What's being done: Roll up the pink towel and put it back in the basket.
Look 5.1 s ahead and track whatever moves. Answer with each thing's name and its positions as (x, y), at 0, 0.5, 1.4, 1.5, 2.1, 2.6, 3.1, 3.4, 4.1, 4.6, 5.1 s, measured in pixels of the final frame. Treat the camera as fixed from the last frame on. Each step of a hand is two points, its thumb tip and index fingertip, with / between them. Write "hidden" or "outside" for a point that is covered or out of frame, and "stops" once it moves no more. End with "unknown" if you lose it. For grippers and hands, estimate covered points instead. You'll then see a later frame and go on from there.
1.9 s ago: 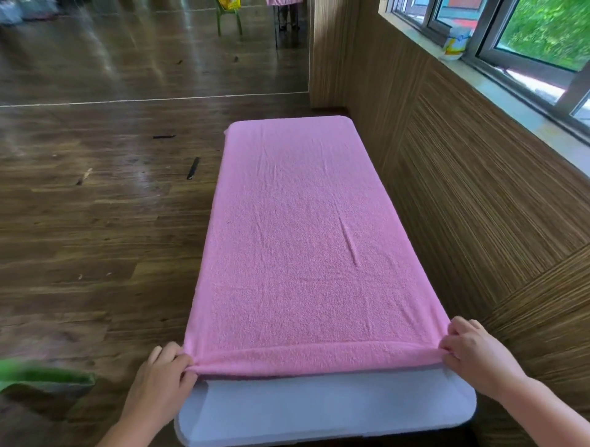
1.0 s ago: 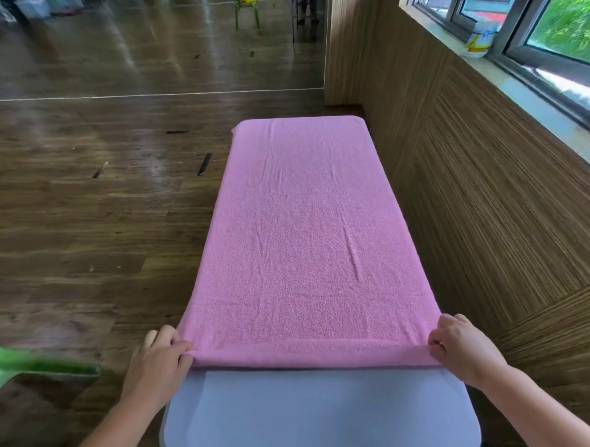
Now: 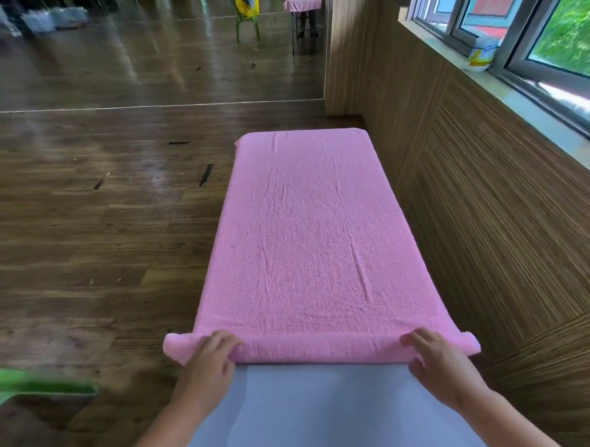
pink towel: (312, 249) (314, 253) (314, 248) (314, 248) (312, 249) (313, 256) (312, 253) (313, 259) (315, 268) (314, 261) (315, 270)
left hand: (224, 362)/(240, 342) (236, 361)/(237, 366) (233, 344)/(245, 333) (233, 354)/(247, 337) (233, 347)/(241, 338) (242, 358)/(244, 360) (254, 357)/(264, 341) (244, 345)/(256, 333) (244, 382)/(250, 367) (243, 348)/(251, 338) (242, 343)/(248, 347)
right hand: (417, 365)/(403, 344) (403, 353)/(404, 359) (397, 334)/(387, 332) (402, 348)/(388, 334) (401, 334)/(391, 333) (400, 350)/(397, 354) (389, 355)/(384, 350) (389, 335)/(380, 331) (388, 345)/(386, 346) (389, 339)/(379, 324) (388, 332)/(385, 338)

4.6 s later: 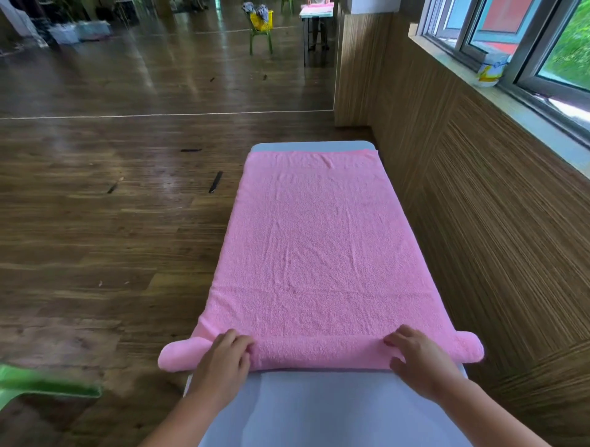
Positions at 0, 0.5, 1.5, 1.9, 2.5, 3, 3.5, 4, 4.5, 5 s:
pink towel: (319, 272) (320, 280) (319, 282) (321, 287) (321, 286) (320, 290) (320, 290) (321, 285) (320, 287) (322, 289)
left hand: (246, 356)/(254, 346) (245, 351)/(251, 355) (248, 385)/(261, 357) (242, 356)/(255, 344) (248, 346)/(257, 339) (248, 356)/(250, 355) (246, 371)/(260, 355) (246, 373)/(257, 343) (252, 358)/(259, 340) (246, 341)/(251, 335)
right hand: (393, 353)/(383, 337) (391, 346)/(388, 352) (393, 359)/(386, 352) (398, 349)/(384, 342) (395, 338)/(386, 337) (391, 345)/(388, 349) (391, 355)/(389, 350) (395, 351)/(388, 338) (394, 355)/(384, 334) (396, 331)/(387, 329)

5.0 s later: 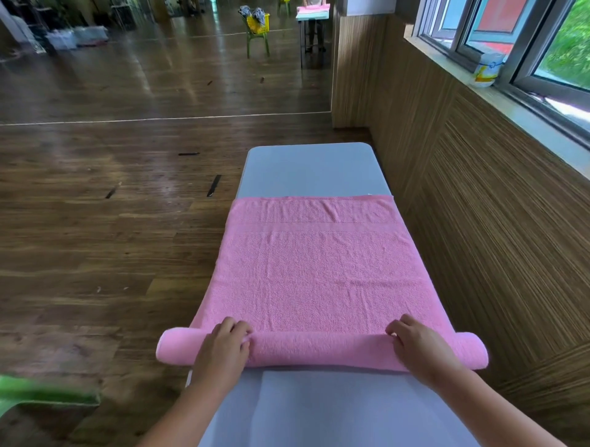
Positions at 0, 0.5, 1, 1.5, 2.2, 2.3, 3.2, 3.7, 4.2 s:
pink towel: (320, 295) (321, 301) (321, 303) (321, 304) (321, 306) (322, 311) (323, 316) stops
left hand: (244, 348)/(249, 343) (246, 358)/(251, 349) (253, 364)/(257, 349) (263, 377)/(260, 354) (254, 375)/(260, 350) (254, 365)/(259, 351) (255, 359)/(255, 340) (253, 370)/(256, 357) (258, 375)/(264, 353)
right hand: (396, 337)/(387, 334) (388, 345)/(389, 346) (389, 361)/(391, 356) (391, 371)/(384, 349) (394, 366)/(390, 353) (391, 356)/(390, 353) (398, 346)/(397, 341) (393, 353)/(392, 348) (395, 358)/(390, 346)

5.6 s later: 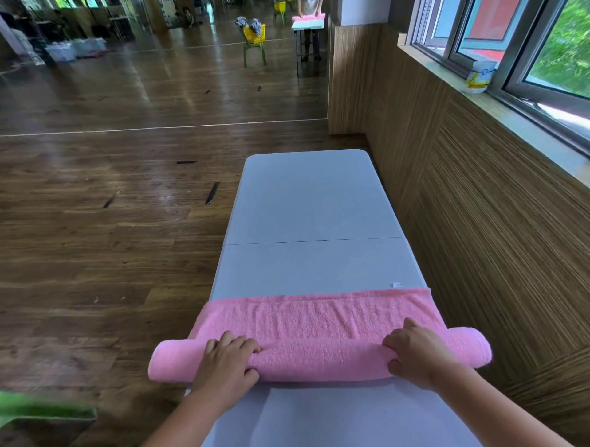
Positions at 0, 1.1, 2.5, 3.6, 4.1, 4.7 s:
pink towel: (319, 346) (323, 357) (324, 334) (339, 356) (313, 305) outside
left hand: (249, 379)/(255, 363) (250, 346)/(256, 338) (254, 333)/(240, 317) (308, 389)/(319, 314) (279, 343)/(275, 278) outside
right hand: (390, 359)/(389, 349) (395, 336)/(379, 327) (401, 338)/(409, 322) (371, 385)/(351, 317) (359, 320)/(337, 269) outside

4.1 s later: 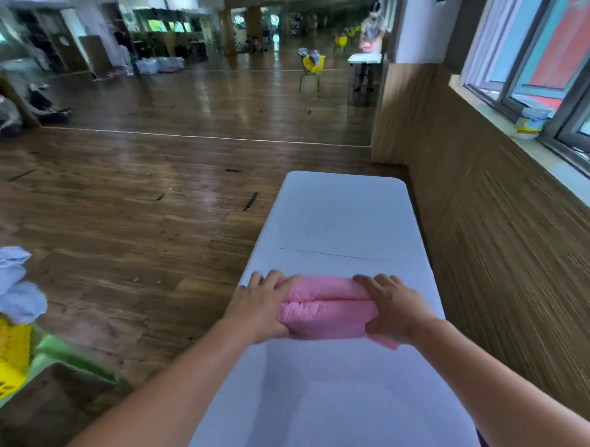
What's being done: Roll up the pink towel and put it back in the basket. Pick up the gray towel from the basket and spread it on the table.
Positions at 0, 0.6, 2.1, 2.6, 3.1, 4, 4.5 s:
pink towel: (329, 308) (49, 349) outside outside outside outside outside
gray towel: (17, 288) (17, 288) (17, 288) (17, 288) (17, 288) (4, 288) outside
left hand: (294, 331)/(300, 274) outside outside outside outside outside outside
right hand: (369, 326)/(356, 277) (69, 354)/(55, 303) outside outside outside outside outside

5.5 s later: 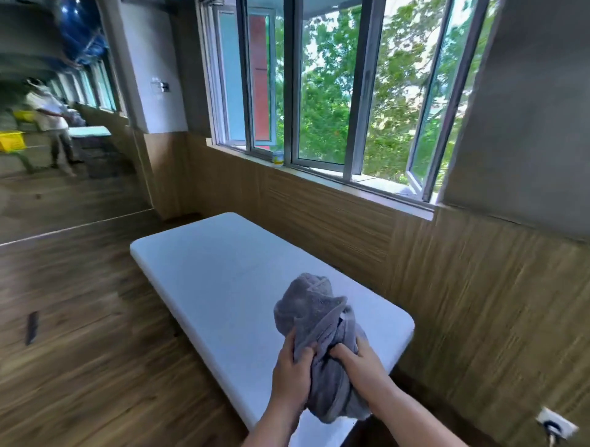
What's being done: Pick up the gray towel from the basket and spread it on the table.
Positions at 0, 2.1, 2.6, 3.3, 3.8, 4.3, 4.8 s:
gray towel: (321, 341) (334, 306) (296, 234) (244, 133) (265, 251) (299, 277) (312, 305)
left hand: (312, 342)/(309, 325) (288, 317)/(277, 326) unknown
right hand: (330, 350)/(327, 342) (362, 276)/(367, 272) unknown

